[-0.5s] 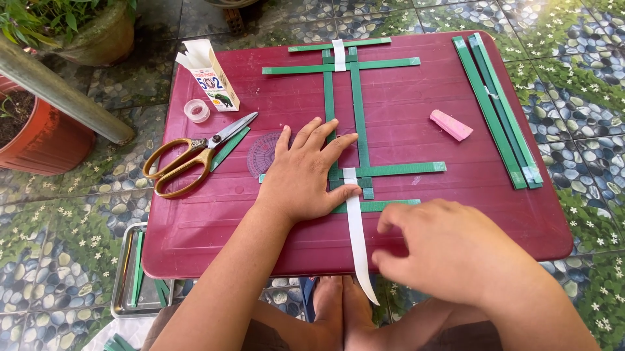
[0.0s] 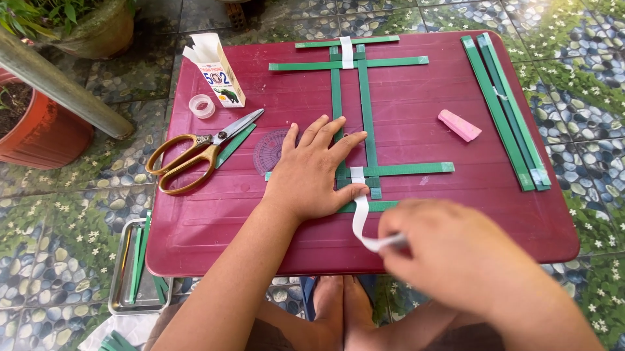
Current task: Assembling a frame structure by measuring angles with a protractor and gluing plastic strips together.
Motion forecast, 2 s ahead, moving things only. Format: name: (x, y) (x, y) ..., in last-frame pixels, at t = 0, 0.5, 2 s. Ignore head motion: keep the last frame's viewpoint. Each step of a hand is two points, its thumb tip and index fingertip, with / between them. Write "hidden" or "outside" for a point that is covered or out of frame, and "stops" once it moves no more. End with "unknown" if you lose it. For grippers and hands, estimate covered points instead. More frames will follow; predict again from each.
white ribbon strip: (359, 231) (366, 160) (354, 164)
left hand: (371, 189)/(364, 134) (354, 190)/(359, 111) (355, 190)/(356, 154)
right hand: (387, 249)/(390, 252) (371, 134)/(377, 130) (366, 172)/(354, 162)

